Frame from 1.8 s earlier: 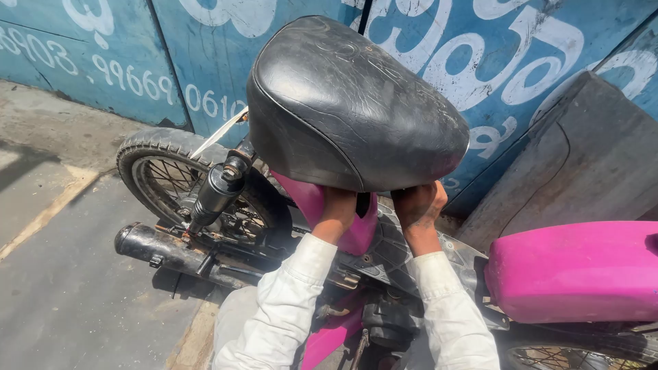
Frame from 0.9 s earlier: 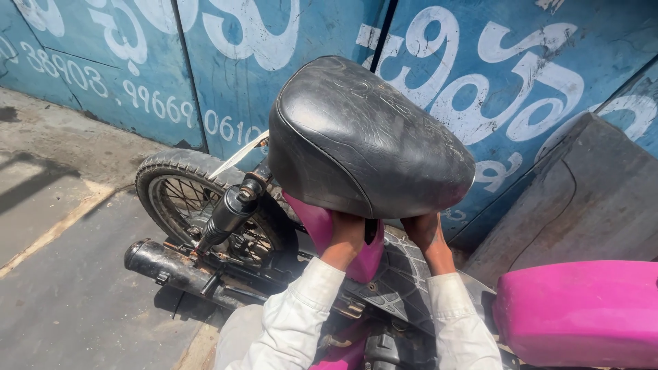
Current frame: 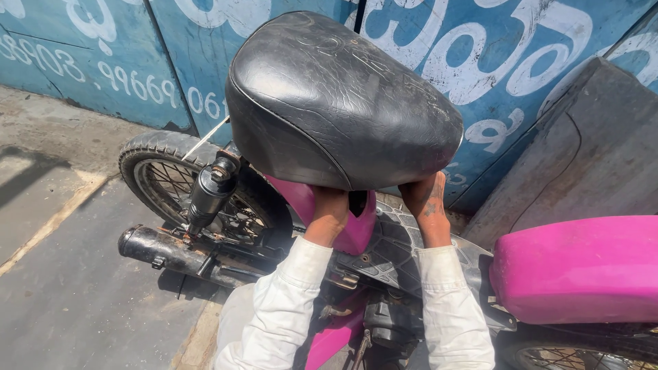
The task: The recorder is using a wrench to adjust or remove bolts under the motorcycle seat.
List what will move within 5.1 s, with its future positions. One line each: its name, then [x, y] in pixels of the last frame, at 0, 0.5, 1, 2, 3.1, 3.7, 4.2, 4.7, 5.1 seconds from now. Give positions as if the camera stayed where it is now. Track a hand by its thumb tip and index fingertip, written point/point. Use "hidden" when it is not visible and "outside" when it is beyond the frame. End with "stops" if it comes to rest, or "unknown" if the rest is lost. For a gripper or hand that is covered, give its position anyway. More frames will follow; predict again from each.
silver combination wrench: hidden hidden [395, 192] [370, 195] [367, 200] hidden hidden [396, 197] [361, 201]
left hand: [348, 177]/[342, 166] [344, 187]/[346, 173] [344, 182]/[348, 173] [349, 178]/[347, 163] [354, 180]/[346, 159] [353, 179]/[345, 161] [327, 165]/[320, 154] [312, 169]/[299, 155] [289, 160]/[271, 146]
right hand: [402, 175]/[405, 173] [405, 176]/[407, 173] [379, 191]/[381, 183] [369, 207]/[377, 204] [358, 191]/[378, 208] [368, 177]/[388, 195] [376, 183]/[385, 179] [380, 189]/[387, 184] [366, 211]/[371, 205]

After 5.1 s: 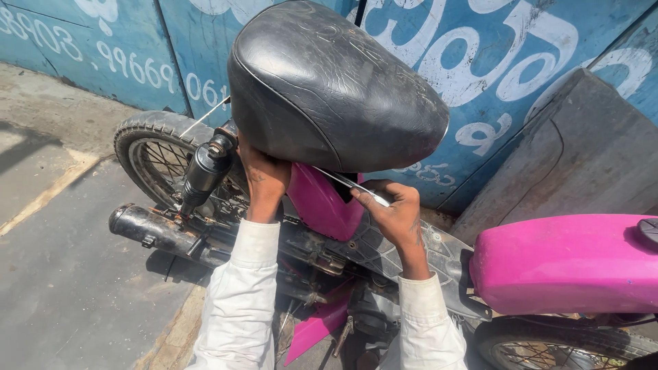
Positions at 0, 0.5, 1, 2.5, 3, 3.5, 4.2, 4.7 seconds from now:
silver combination wrench: [351, 185] [342, 184] [341, 182] [292, 191] hidden hidden hidden [353, 187]
left hand: [284, 141]/[267, 126] [280, 141]/[258, 133] [293, 146]/[285, 140] [281, 135]/[275, 126] [284, 136]/[277, 128] [298, 146]/[284, 133] [288, 142]/[282, 135] [283, 140]/[276, 125]
right hand: [355, 194]/[360, 190] [358, 194]/[352, 200] [346, 190]/[338, 190] [277, 222]/[285, 200] [360, 181]/[371, 178] [385, 170]/[390, 152] [373, 181]/[376, 173] [351, 197]/[349, 185]

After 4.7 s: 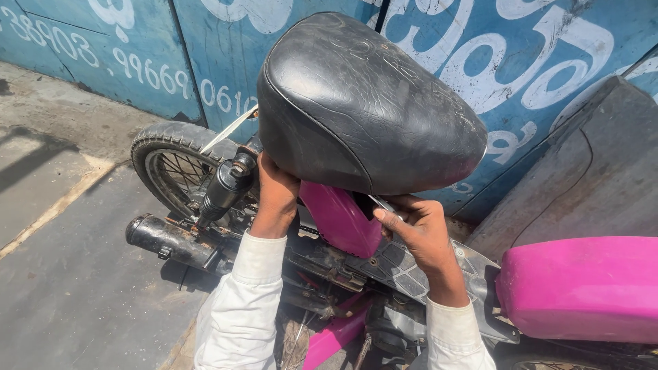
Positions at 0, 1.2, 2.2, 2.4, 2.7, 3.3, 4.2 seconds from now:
silver combination wrench: [381, 203] [382, 204] [390, 201] [385, 203] [375, 204] [370, 204] [342, 210]
right hand: [380, 214]/[376, 200] [384, 222]/[386, 208] [392, 216]/[391, 202] [388, 217]/[386, 205] [379, 222]/[379, 210] [375, 224]/[375, 213] [343, 236]/[336, 226]

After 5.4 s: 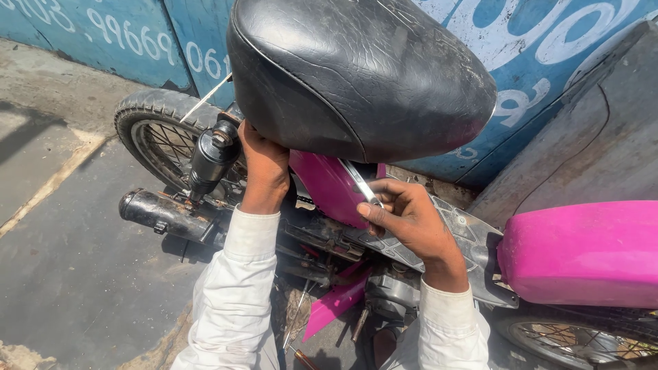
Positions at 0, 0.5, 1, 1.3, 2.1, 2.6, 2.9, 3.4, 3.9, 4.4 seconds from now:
silver combination wrench: [359, 182] [336, 188] [375, 179] [365, 180] [377, 173] [385, 170] [337, 192] [384, 168] hidden hidden
right hand: [359, 210]/[354, 197] [337, 225]/[335, 208] [374, 199]/[372, 183] [366, 207]/[366, 194] [394, 158]/[386, 155] [385, 172]/[386, 163] [335, 225]/[344, 206] [384, 180]/[388, 179] [402, 156]/[395, 151] [390, 167]/[388, 159]

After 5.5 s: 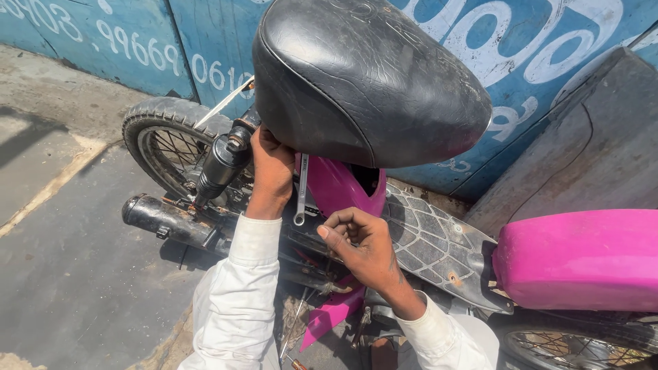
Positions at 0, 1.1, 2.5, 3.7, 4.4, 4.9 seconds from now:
silver combination wrench: [302, 186] [352, 193] [379, 192] hidden [366, 193] [342, 197]
right hand: [320, 233]/[323, 228] [361, 224]/[354, 219] [381, 216]/[381, 211] [403, 162]/[397, 154] [368, 223]/[375, 209] [340, 237]/[354, 229]

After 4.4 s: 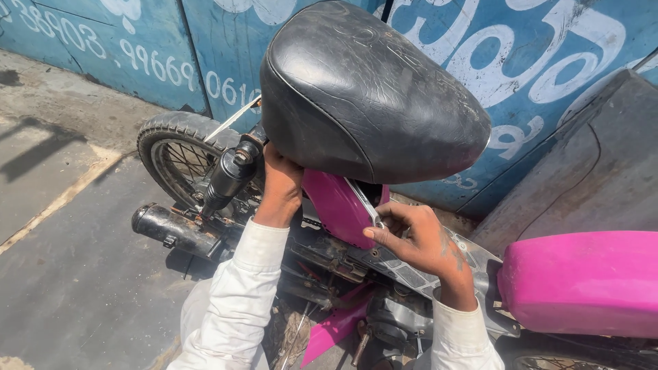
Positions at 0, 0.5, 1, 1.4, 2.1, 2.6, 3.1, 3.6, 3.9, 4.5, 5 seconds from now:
silver combination wrench: [365, 202] [341, 206] [351, 206] hidden hidden [371, 194] [386, 191] hidden hidden hidden [389, 192]
right hand: [366, 233]/[374, 219] [339, 245]/[353, 238] [354, 240]/[364, 232] [401, 188]/[407, 185] [410, 180]/[403, 172] [376, 216]/[381, 197] [386, 207]/[394, 193] [405, 183]/[400, 180] [403, 170]/[405, 161] [406, 176]/[407, 169] [384, 206]/[388, 198]

